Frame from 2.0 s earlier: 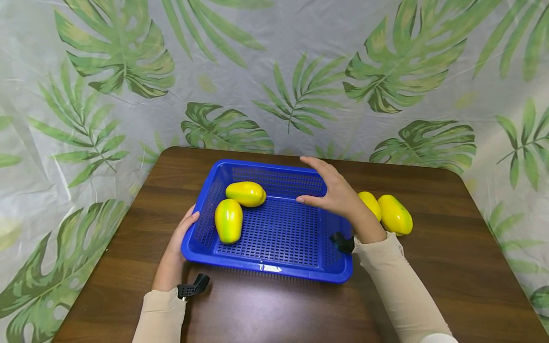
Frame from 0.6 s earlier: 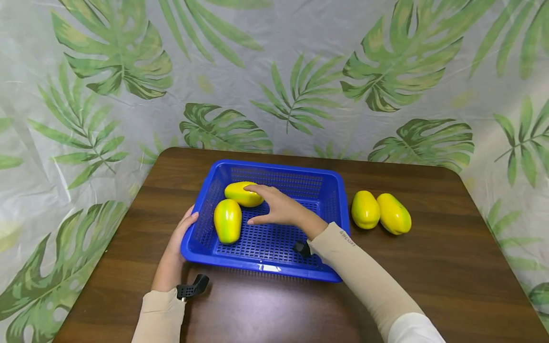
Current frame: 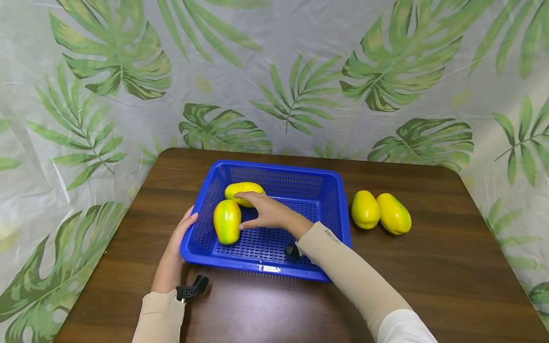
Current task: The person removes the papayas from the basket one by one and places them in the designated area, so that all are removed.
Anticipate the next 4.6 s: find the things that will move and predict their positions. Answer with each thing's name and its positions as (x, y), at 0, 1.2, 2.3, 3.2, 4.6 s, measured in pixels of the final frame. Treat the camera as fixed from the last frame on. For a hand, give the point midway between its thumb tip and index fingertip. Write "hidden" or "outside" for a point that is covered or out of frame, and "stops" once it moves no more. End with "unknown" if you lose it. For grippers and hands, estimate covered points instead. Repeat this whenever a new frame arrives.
yellow-green papaya: (226, 222) (230, 222) (230, 217) (230, 206) (240, 187)
right hand: (241, 211) (232, 220) (235, 216) (235, 205) (246, 188)

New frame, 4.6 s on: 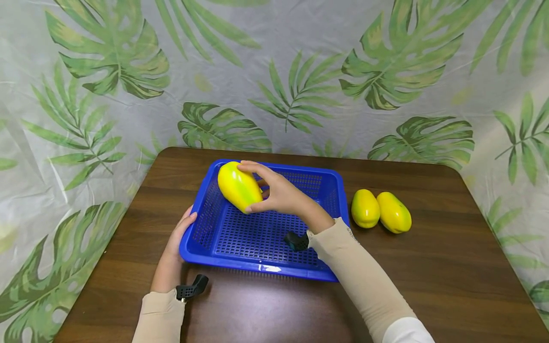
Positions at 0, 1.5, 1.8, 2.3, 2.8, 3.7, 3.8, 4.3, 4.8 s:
yellow-green papaya: (239, 187) (288, 178) (302, 178) (326, 182) (342, 192) (363, 211) (364, 213) (366, 228) (363, 238)
right hand: (245, 187) (297, 180) (311, 179) (334, 183) (352, 192) (372, 213) (373, 215) (375, 227) (370, 237)

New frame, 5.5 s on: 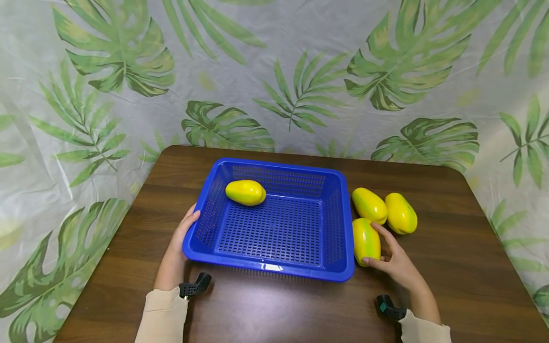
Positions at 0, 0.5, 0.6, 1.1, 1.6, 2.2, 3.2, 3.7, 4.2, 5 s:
right hand: (371, 239) (372, 239) (372, 238) (374, 236) (378, 232) (380, 223) (373, 208) (365, 197) (356, 190) (324, 184)

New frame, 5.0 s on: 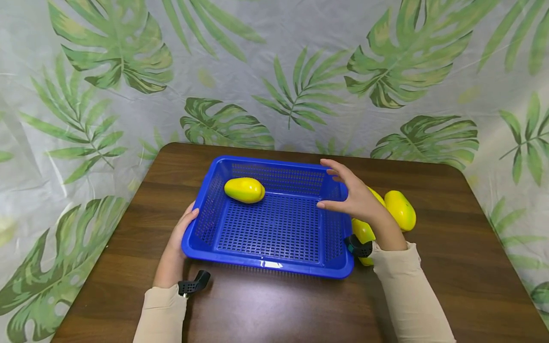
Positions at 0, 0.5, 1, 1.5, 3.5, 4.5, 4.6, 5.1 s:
right hand: (323, 182) (300, 179) (283, 179) (272, 180) (254, 189) (251, 189) stops

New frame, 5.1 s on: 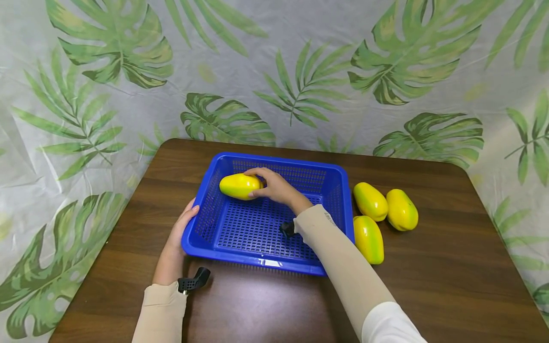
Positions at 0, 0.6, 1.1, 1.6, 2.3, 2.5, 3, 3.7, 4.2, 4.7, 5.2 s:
yellow-green papaya: (241, 187) (239, 182) (234, 179) (228, 176) (238, 175) (243, 174) (260, 172) (289, 170) (314, 168) (343, 169) (367, 181)
right hand: (250, 184) (249, 180) (246, 177) (242, 175) (253, 174) (259, 174) (276, 172) (307, 171) (334, 170) (363, 173) (386, 187)

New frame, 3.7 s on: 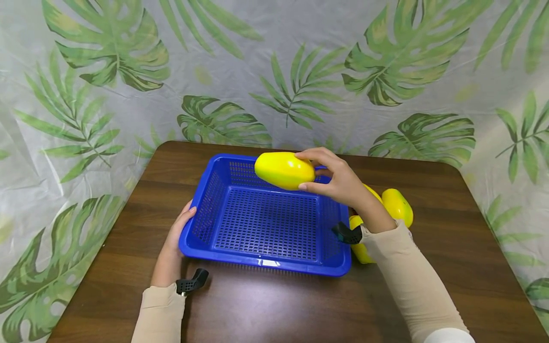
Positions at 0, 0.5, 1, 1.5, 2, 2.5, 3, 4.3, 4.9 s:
yellow-green papaya: (285, 171) (309, 169) (337, 169) (361, 181) (375, 194) (387, 212) (395, 226) (391, 238) (392, 237)
right hand: (302, 172) (328, 170) (356, 173) (380, 187) (393, 201) (405, 218) (411, 231) (404, 242) unknown

